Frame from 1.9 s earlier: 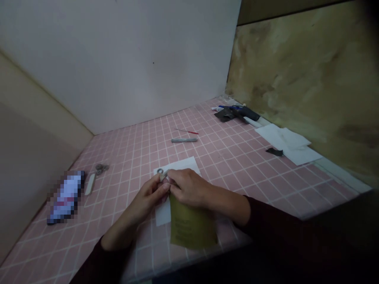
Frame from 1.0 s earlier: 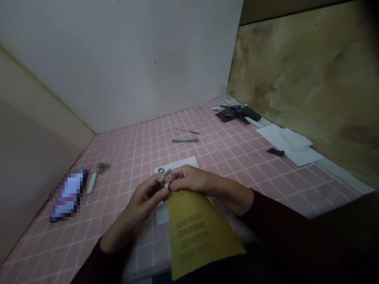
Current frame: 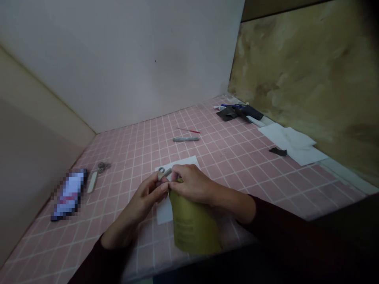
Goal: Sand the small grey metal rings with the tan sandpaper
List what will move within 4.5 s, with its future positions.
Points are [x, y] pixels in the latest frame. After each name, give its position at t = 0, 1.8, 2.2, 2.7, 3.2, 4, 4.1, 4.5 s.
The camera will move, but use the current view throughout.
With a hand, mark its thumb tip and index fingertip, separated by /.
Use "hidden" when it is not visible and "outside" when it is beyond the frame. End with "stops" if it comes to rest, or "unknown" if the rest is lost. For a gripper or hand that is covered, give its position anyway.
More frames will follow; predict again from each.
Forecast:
tan sandpaper sheet: [194, 225] [188, 220] [190, 222] [189, 218] [191, 224] [192, 229] stops
right hand: [171, 185]/[175, 184] [164, 195]/[171, 190] [166, 193]/[171, 188] [164, 194]/[171, 189] [166, 192]/[172, 187] [166, 191]/[172, 187] [167, 191]/[172, 186] [169, 189]/[174, 185]

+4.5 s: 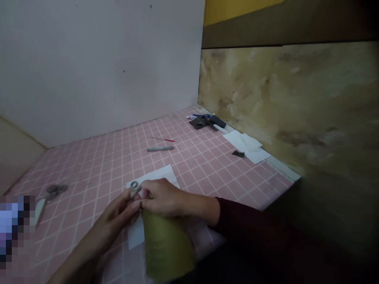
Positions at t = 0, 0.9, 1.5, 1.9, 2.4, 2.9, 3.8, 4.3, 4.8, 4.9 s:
tan sandpaper sheet: [167, 243] [166, 244] [166, 245] [172, 241] [173, 238] [172, 236] [167, 243] [170, 244] [166, 242] [165, 242]
small pale grey ring: [141, 203] [137, 204] [139, 201] [135, 199] [139, 201] [138, 203] [139, 198] [138, 200] [134, 198] [133, 198]
left hand: [141, 202]/[140, 207] [139, 205]/[138, 205] [141, 203]/[140, 206] [135, 195]/[137, 204] [138, 198]/[139, 200] [140, 203]/[140, 204] [140, 202]/[142, 201] [138, 203]/[143, 198] [134, 201]/[141, 196] [133, 201]/[140, 194]
right hand: [140, 206]/[146, 200] [136, 210]/[142, 206] [139, 207]/[145, 202] [144, 197]/[149, 195] [139, 205]/[147, 199] [138, 209]/[145, 209] [141, 201]/[145, 197] [135, 207]/[141, 209] [135, 204]/[138, 203] [134, 205]/[141, 202]

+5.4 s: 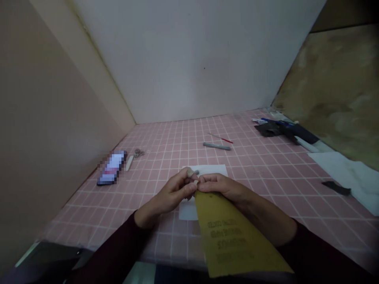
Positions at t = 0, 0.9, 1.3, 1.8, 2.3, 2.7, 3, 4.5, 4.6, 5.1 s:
tan sandpaper sheet: [232, 237] [218, 231] [217, 234] [219, 239] [226, 241] [232, 240] [218, 238] [219, 238] [217, 235] [218, 243]

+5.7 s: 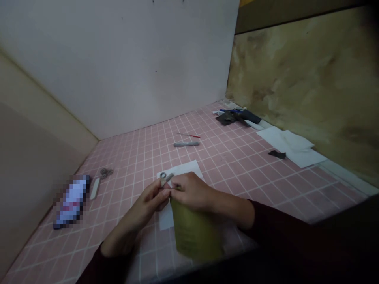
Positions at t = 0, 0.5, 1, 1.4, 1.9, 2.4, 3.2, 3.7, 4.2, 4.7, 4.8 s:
tan sandpaper sheet: [195, 230] [194, 232] [196, 227] [199, 230] [203, 227] [197, 227] [196, 239] [196, 238] [192, 242] [191, 233] [191, 243]
left hand: [170, 190]/[169, 195] [170, 191]/[170, 194] [172, 187]/[172, 191] [167, 189]/[169, 184] [167, 195]/[171, 190] [169, 191]/[168, 196] [167, 191]/[166, 193] stops
right hand: [170, 192]/[177, 193] [171, 193]/[178, 193] [173, 190]/[171, 188] [170, 189]/[172, 187] [169, 196]/[171, 194] [171, 191]/[176, 192] [166, 197]/[174, 195] [166, 201]/[171, 201] [168, 197]/[174, 195] [171, 194]/[175, 192] [168, 197]/[174, 197]

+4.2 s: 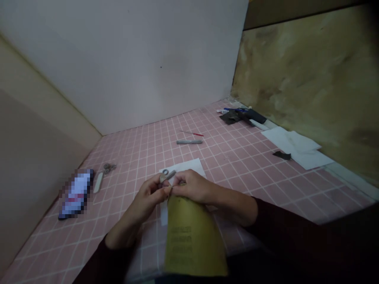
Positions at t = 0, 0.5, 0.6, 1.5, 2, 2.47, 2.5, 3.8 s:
tan sandpaper sheet: [194, 238] [192, 229] [193, 239] [199, 240] [202, 243] [199, 218] [199, 218] [198, 232]
small pale grey ring: [171, 189] [171, 186] [171, 188] [171, 188] [171, 192] [165, 184] [164, 184] [166, 181]
left hand: [172, 187]/[167, 190] [172, 188]/[166, 190] [172, 188]/[167, 190] [172, 189]/[168, 190] [174, 190]/[168, 192] [167, 181]/[165, 187] [167, 181]/[166, 187] [167, 178]/[167, 174]
right hand: [171, 193]/[176, 192] [173, 191]/[178, 189] [171, 193]/[176, 193] [169, 195]/[176, 193] [170, 196]/[178, 194] [180, 177]/[179, 175] [180, 178]/[178, 175] [169, 187]/[167, 184]

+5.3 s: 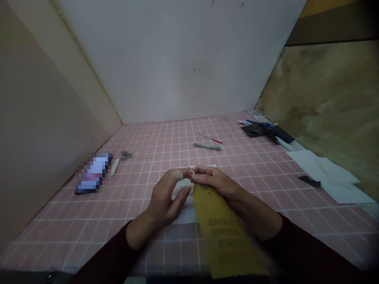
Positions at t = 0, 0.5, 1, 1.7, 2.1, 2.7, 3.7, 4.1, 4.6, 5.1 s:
tan sandpaper sheet: [224, 231] [212, 236] [213, 237] [219, 238] [228, 232] [228, 227] [227, 229] [221, 216] [231, 234] [223, 231]
small pale grey ring: [192, 174] [188, 181] [190, 180] [188, 183] [188, 185] [190, 187] [190, 186] [198, 171] [193, 179] [190, 179]
left hand: [187, 189]/[194, 172] [176, 195]/[182, 176] [181, 202]/[187, 189] [201, 238]/[201, 224] [211, 243]/[212, 216] [212, 248]/[212, 225] [211, 244]/[209, 221] [200, 213]/[196, 207] [193, 187]/[193, 178] [190, 182]/[191, 180]
right hand: [191, 177]/[189, 176] [187, 185]/[188, 180] [189, 186]/[189, 180] [190, 188]/[186, 183] [191, 189]/[183, 184] [193, 194]/[185, 189] [191, 193]/[184, 190] [198, 175]/[196, 176] [194, 181]/[187, 182] [191, 179]/[188, 183]

